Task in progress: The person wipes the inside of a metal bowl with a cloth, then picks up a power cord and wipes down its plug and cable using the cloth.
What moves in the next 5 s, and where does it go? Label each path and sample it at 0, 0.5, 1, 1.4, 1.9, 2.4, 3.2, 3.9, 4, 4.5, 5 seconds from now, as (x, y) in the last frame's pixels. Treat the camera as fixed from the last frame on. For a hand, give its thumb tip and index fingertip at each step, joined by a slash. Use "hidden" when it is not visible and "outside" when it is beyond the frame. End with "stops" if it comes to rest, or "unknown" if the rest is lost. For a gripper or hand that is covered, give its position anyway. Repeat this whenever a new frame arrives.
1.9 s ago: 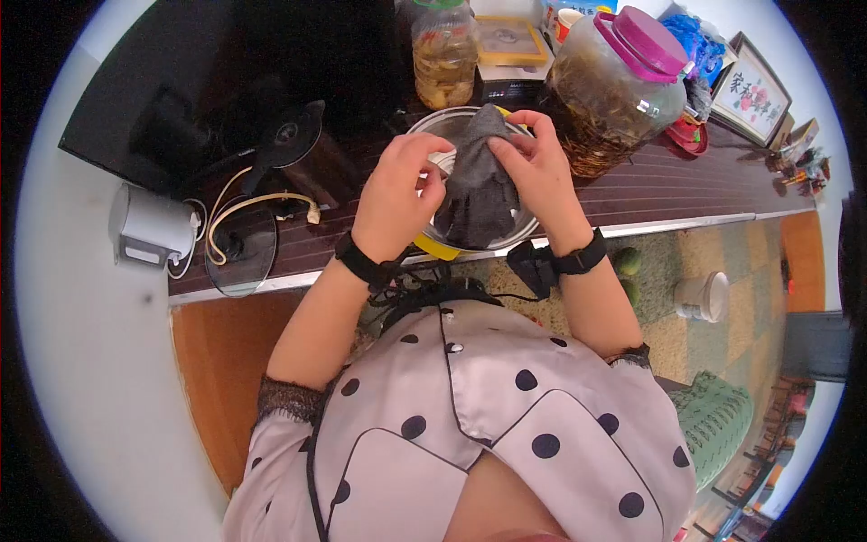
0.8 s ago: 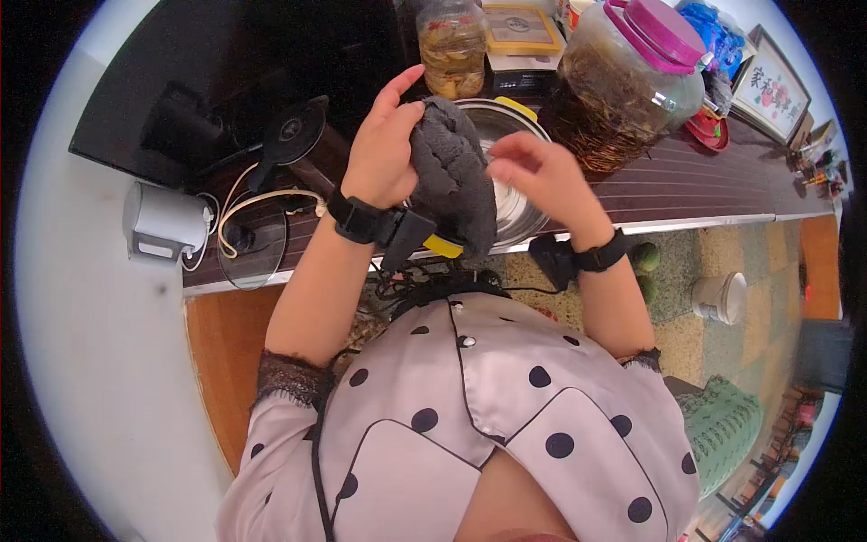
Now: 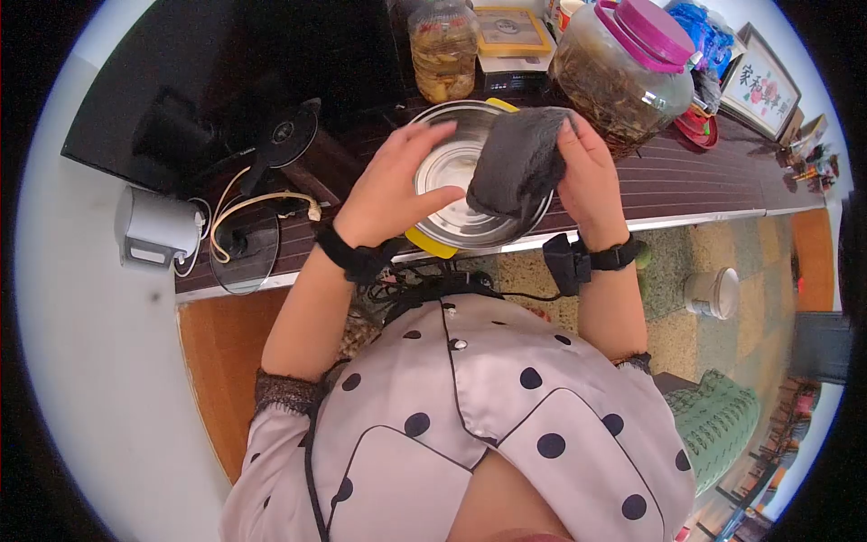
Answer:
dark gray cloth: (519, 163) (453, 167) (550, 151) (482, 187) (472, 224) (489, 180) (460, 183) (474, 213) (468, 225) (467, 213) (469, 233)
left hand: (454, 199)/(457, 140) (462, 170)/(462, 162) (402, 164)/(389, 149) (401, 172)/(388, 150) (395, 173)/(380, 143) (395, 172)/(386, 161) stops
right hand: (562, 119)/(536, 111) (439, 203)/(460, 131) (568, 140)/(584, 120) (489, 192)/(495, 169) (456, 214)/(455, 206) (479, 173)/(477, 163) (446, 168)/(446, 160) (457, 201)/(461, 197) (475, 218)/(479, 214) (457, 206)/(460, 202) (455, 223)/(451, 215)

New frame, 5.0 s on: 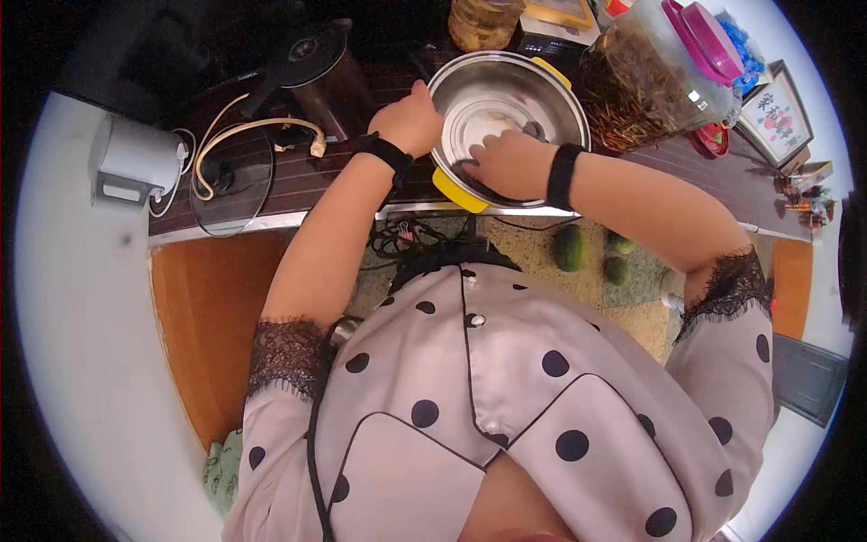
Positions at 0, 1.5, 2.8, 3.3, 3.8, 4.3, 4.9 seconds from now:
dark gray cloth: (499, 190) (487, 163) (498, 186) (497, 180) (511, 150) (535, 116) (539, 147)
steel pot with yellow handles: (508, 131) (506, 130) (512, 133) (511, 133) (507, 129) (525, 137) (507, 137)
left hand: (426, 115)/(415, 95) (426, 110)/(416, 99) (431, 117)/(420, 101) (431, 118)/(420, 99) (432, 118)/(418, 99) (487, 186)/(455, 172) (444, 120)/(427, 103)
right hand: (486, 176)/(480, 168) (472, 149)/(474, 144) (491, 173)/(482, 160) (482, 158)/(472, 146) (503, 114)/(502, 104) (499, 118)/(501, 112) (492, 191)/(473, 179)

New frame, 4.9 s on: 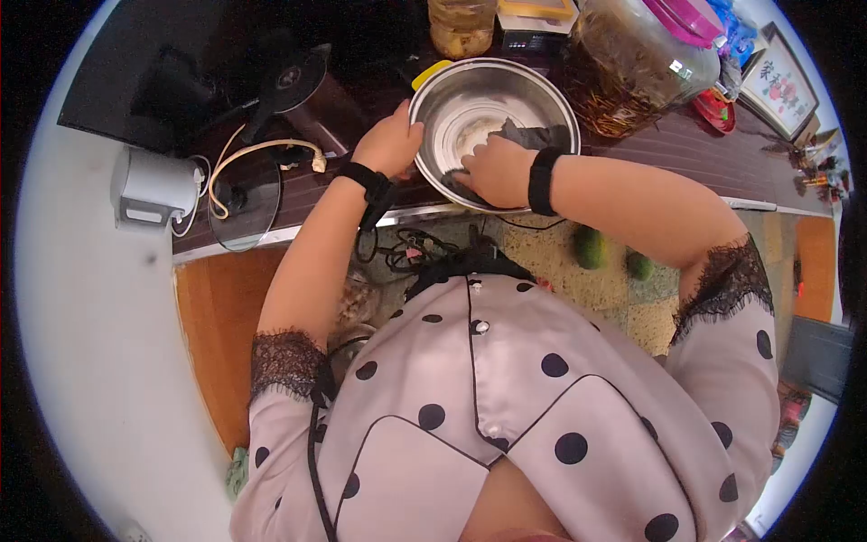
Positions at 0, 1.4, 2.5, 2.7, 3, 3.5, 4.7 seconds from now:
dark gray cloth: (523, 141) (492, 132) (491, 123) (499, 132) (497, 137) (492, 138) (478, 121)
left hand: (424, 126)/(410, 112) (415, 124)/(414, 117) (426, 173)/(415, 169) (398, 153)/(363, 136) (410, 126)/(391, 92) (411, 129)/(396, 93) (413, 138)/(394, 99)
right hand: (480, 189)/(463, 180) (469, 146)/(456, 129) (452, 160)/(439, 145) (450, 169)/(444, 159) (445, 172)/(444, 164) (482, 93)/(489, 97) (469, 66)/(466, 61)

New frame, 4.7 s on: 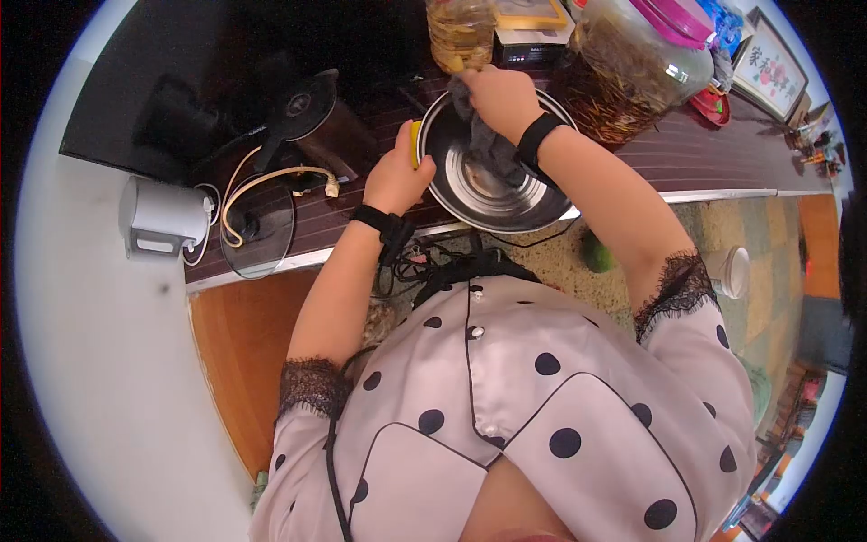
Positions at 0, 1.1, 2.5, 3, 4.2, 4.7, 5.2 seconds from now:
dark gray cloth: (488, 140) (490, 144) (479, 138) (459, 160) (528, 157) (463, 195) (535, 176)
left hand: (427, 160)/(405, 122) (428, 161)/(406, 123) (435, 195)/(402, 191) (411, 165)/(395, 141) (409, 166)/(395, 145) (412, 162)/(403, 133) (409, 165)/(398, 137)
right hand: (476, 85)/(472, 80) (487, 101)/(475, 89) (450, 181)/(436, 170) (472, 179)/(434, 171) (519, 131)/(524, 130) (439, 171)/(435, 168) (538, 134)/(535, 132)

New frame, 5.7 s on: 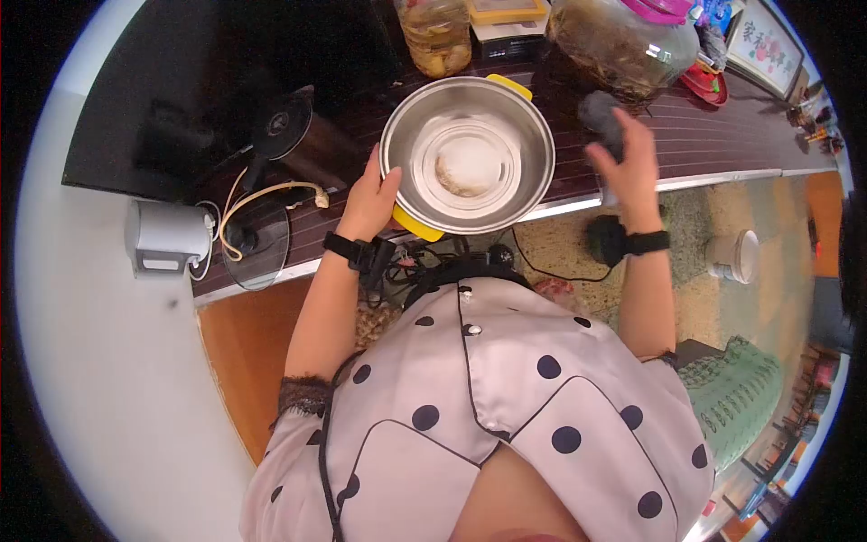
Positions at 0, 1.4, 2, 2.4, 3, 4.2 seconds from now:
dark gray cloth: (603, 127) (576, 161) (576, 161) (576, 161) (576, 161) (597, 144)
beige power cord: (232, 210) (77, 250) (105, 223) (266, 119) (336, 165) (394, 167)
left hand: (397, 171)/(378, 135) (72, 249)/(75, 237) (106, 268)/(99, 233) (248, 299)/(187, 282) (319, 283)/(289, 249) (519, 244)/(494, 214)
right hand: (598, 147)/(613, 110) (564, 146)/(569, 106) (299, 315)/(272, 276) (358, 226)/(345, 232) (559, 191)/(547, 185) (657, 127)/(644, 136)

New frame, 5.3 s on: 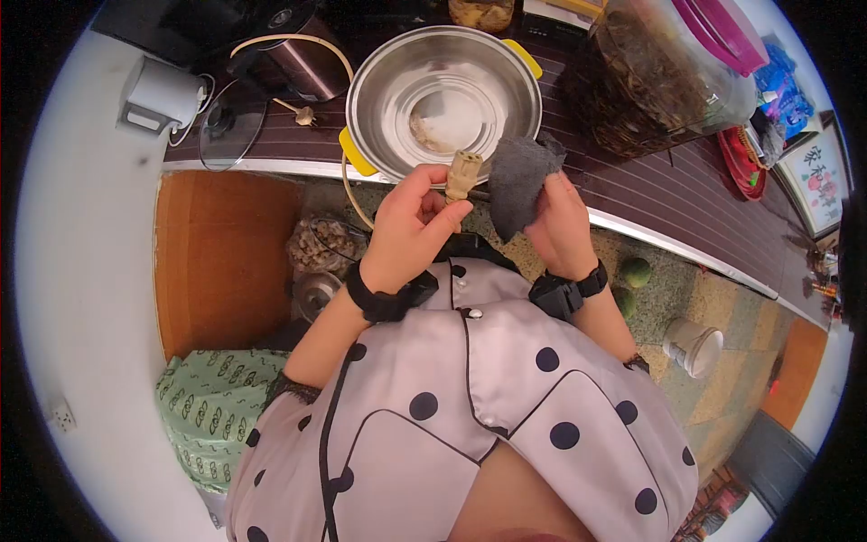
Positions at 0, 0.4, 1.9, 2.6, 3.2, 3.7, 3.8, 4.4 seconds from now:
dark gray cloth: (522, 179) (518, 172) (499, 162) (528, 164) (494, 175) (498, 180) (497, 183) (510, 167)
beige power cord: (348, 88) (350, 85) (354, 82) (349, 94) (350, 103) (346, 110) stops
left hand: (463, 210)/(458, 178) (469, 198)/(463, 168) (465, 214)/(467, 187) (454, 213)/(457, 184) (452, 220)/(459, 191) (452, 225)/(456, 198) (456, 230)/(460, 203) (455, 224)/(455, 194)
right hand: (544, 162)/(520, 144) (531, 185)/(511, 158) (479, 189)/(488, 152) (519, 170)/(521, 146) (492, 187)/(496, 186) (495, 215)/(507, 210) (494, 215)/(507, 207) (512, 173)/(513, 160)

